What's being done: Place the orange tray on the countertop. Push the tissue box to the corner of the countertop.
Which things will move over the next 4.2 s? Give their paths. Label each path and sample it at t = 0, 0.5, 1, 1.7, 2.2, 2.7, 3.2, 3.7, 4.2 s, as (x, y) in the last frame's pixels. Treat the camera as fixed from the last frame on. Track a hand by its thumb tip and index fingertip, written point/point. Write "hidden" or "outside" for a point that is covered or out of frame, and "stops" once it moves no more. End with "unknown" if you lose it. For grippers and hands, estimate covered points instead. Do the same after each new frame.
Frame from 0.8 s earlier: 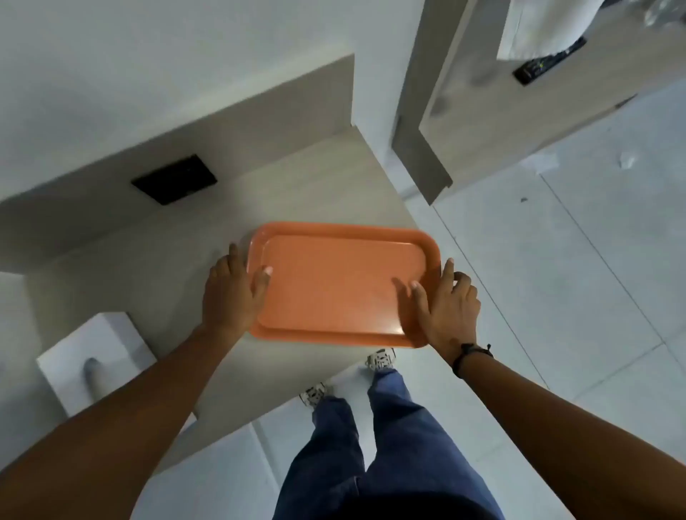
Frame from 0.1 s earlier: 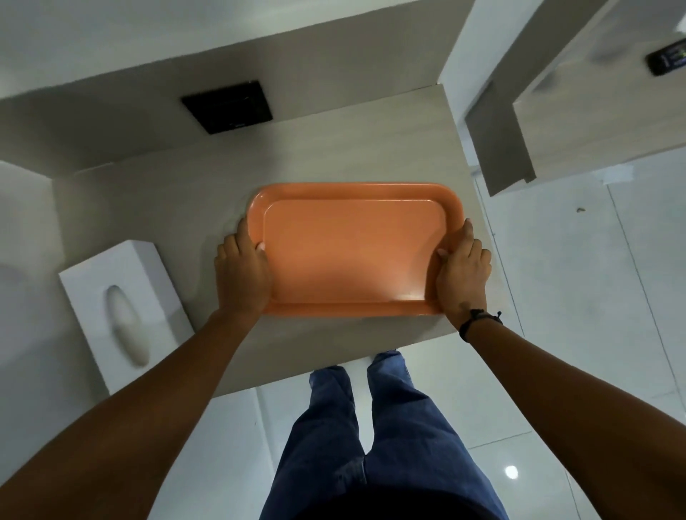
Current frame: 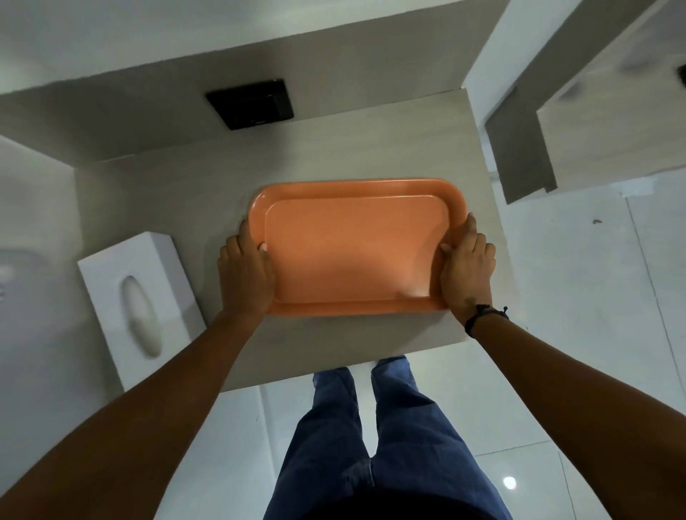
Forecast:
orange plastic tray: (358, 247) (333, 234) (332, 234) (317, 186) (316, 176) stops
white tissue box: (143, 311) (143, 311) (143, 311) (143, 311) (143, 311) (126, 316) (116, 315) (94, 261) (83, 241)
left hand: (262, 247)/(244, 225) (237, 245)/(210, 227) (298, 300)/(268, 268) (285, 249)/(254, 220) (284, 239)/(250, 209) (177, 299)/(111, 302) (175, 303)/(107, 312) (150, 256)/(78, 252) (142, 238)/(68, 230)
right hand: (453, 245)/(475, 221) (414, 218)/(447, 191) (361, 285)/(380, 240) (347, 232)/(365, 189) (342, 223)/(361, 178) (260, 349)/(235, 299) (265, 347)/(234, 304) stops

